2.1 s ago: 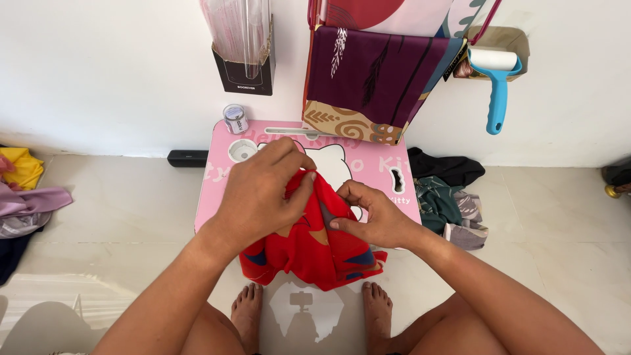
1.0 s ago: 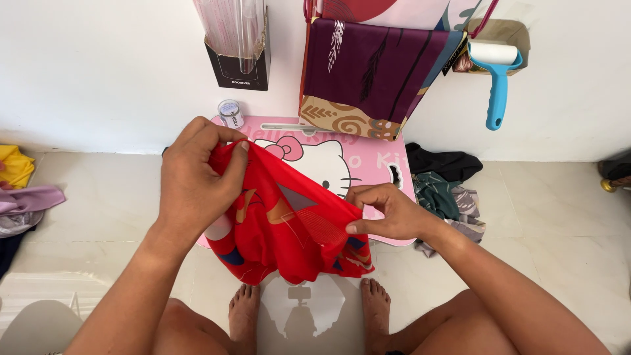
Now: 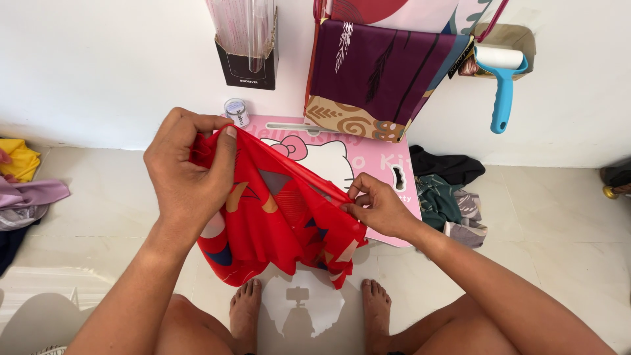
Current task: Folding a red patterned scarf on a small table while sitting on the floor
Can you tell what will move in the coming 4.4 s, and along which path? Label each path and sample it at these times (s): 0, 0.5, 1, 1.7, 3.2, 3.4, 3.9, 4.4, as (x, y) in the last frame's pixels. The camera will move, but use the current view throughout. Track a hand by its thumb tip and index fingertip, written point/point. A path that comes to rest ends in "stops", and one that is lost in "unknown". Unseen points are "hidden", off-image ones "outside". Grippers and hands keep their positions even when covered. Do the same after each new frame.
red patterned scarf: (276, 215) (267, 210) (265, 209) (259, 208) (261, 214) stops
left hand: (225, 130)/(232, 126) (207, 125)/(213, 121) (204, 124)/(211, 120) (218, 125)/(222, 122) (225, 127)/(230, 122) (214, 128)/(219, 123) (208, 127)/(214, 123) (209, 126)/(215, 122)
right hand: (345, 208)/(351, 197) (346, 206)/(351, 200) (347, 207)/(355, 201) (341, 203)/(342, 197) (329, 230)/(328, 226) (334, 229)/(332, 223) (336, 234)/(336, 229) (338, 238)/(333, 238)

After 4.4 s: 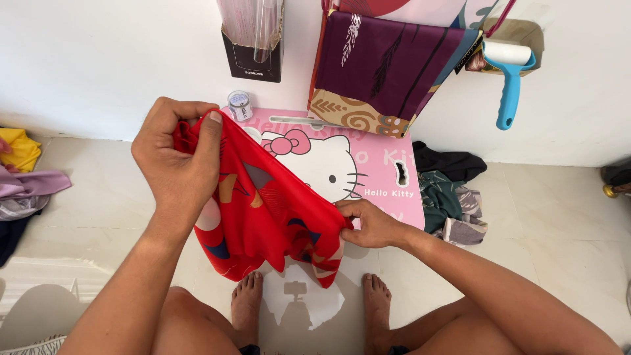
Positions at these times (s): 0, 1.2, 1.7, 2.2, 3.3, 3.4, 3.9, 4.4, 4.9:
red patterned scarf: (261, 205) (260, 205) (271, 211) (277, 213) (270, 214) (274, 214) (310, 236) (338, 258) (335, 253)
left hand: (213, 115)/(219, 111) (211, 116)/(215, 111) (259, 121)/(263, 118) (270, 128)/(276, 127) (172, 152)/(172, 151) (179, 164)/(179, 164) (249, 211)/(245, 206) (356, 226)/(357, 209) (344, 214)/(349, 214)
right hand: (340, 232)/(334, 231) (351, 216)/(354, 211) (321, 224)/(319, 214) (316, 224)/(311, 213) (388, 192)/(399, 185) (399, 190)/(411, 182) (406, 189)/(418, 182) (360, 215)/(368, 205) (360, 220)/(367, 212)

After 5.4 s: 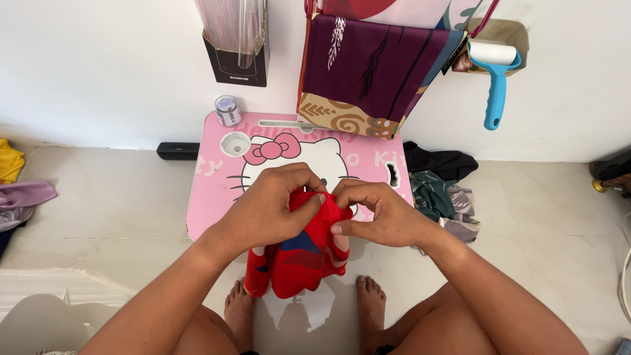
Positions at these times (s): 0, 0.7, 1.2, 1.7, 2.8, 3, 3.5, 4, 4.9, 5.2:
red patterned scarf: (301, 248) (289, 232) (285, 233) (292, 247) (282, 234) (284, 236) (283, 243) (278, 224) (279, 211) (283, 211)
left hand: (316, 199)/(320, 201) (275, 182)/(282, 181) (285, 183)/(290, 183) (306, 205)/(308, 208) (278, 179)/(284, 182) (281, 189)/(284, 194) (286, 208)/(287, 209) (252, 167)/(256, 168) (215, 141)/(221, 139) (222, 148)/(227, 146)
right hand: (334, 228)/(339, 221) (343, 222)/(350, 220) (337, 204)/(328, 201) (327, 202)/(320, 196) (337, 200)/(326, 193) (328, 206)/(319, 188) (313, 222)/(303, 204) (327, 220)/(337, 217) (357, 197)/(364, 191) (371, 192)/(379, 187)

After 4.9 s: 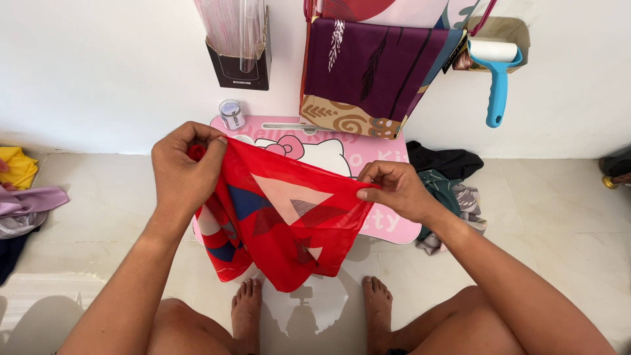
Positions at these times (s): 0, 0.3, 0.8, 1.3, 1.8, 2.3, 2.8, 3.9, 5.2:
red patterned scarf: (281, 212) (286, 212) (293, 217) (328, 227) (308, 223) (301, 231) (302, 230) (311, 223) (298, 225)
left hand: (217, 144)/(223, 142) (225, 151)/(229, 149) (232, 162)/(239, 161) (267, 167)/(277, 169) (271, 133)/(288, 125) (300, 157)/(320, 129) (324, 187)/(325, 162) (263, 141)/(265, 134) (261, 137)/(265, 136)
right hand: (359, 197)/(366, 191) (373, 192)/(381, 187) (405, 191)/(408, 177) (465, 168)/(470, 159) (361, 155)/(359, 146) (308, 189)/(309, 165) (333, 176)/(336, 174) (401, 150)/(400, 140) (383, 166)/(379, 149)

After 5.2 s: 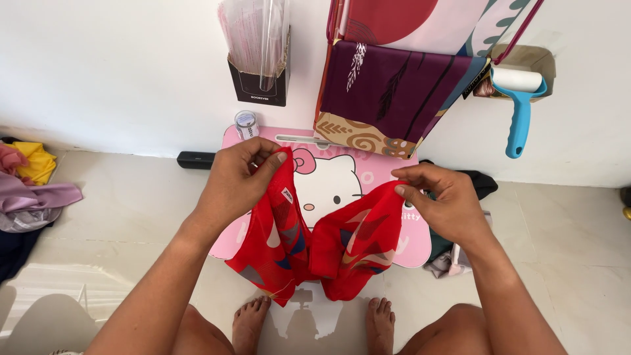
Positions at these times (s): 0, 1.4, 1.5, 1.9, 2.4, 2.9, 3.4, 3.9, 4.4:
red patterned scarf: (311, 247) (306, 284) (302, 292) (314, 246) (318, 255) (322, 265) stops
left hand: (279, 156)/(283, 155) (99, 105)/(110, 107) (98, 111)/(108, 111) (144, 113)/(158, 111) (318, 183)/(322, 167) (341, 193)/(341, 181) (348, 196)/(348, 189) stops
right hand: (399, 191)/(397, 173) (546, 147)/(541, 136) (539, 137)/(541, 126) (523, 139)/(537, 132) (375, 187)/(383, 168) (358, 189)/(363, 175) (357, 188)/(366, 183) (356, 189)/(360, 181) (354, 190)/(356, 181)

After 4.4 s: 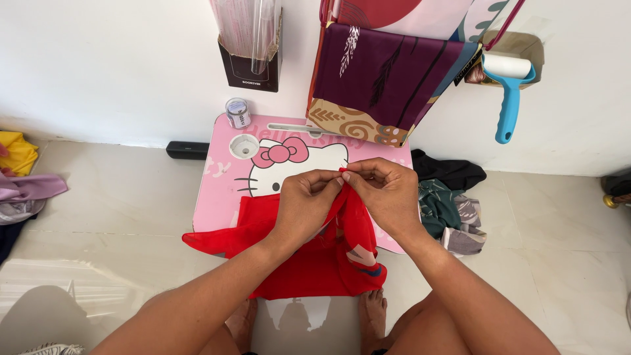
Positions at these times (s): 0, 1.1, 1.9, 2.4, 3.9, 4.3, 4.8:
red patterned scarf: (317, 251) (319, 251) (318, 251) (315, 245) (368, 231) (328, 219) (320, 212)
left hand: (338, 180)/(343, 177) (331, 175)/(336, 179) (338, 179)/(334, 165) (341, 180)/(343, 174) (262, 225)/(243, 219) (193, 177)/(188, 185) (160, 170)/(161, 166)
right hand: (347, 176)/(348, 168) (348, 176)/(348, 169) (349, 177)/(349, 165) (352, 180)/(356, 169) (545, 174)/(566, 164) (508, 172)/(520, 156) (521, 166)/(539, 163)

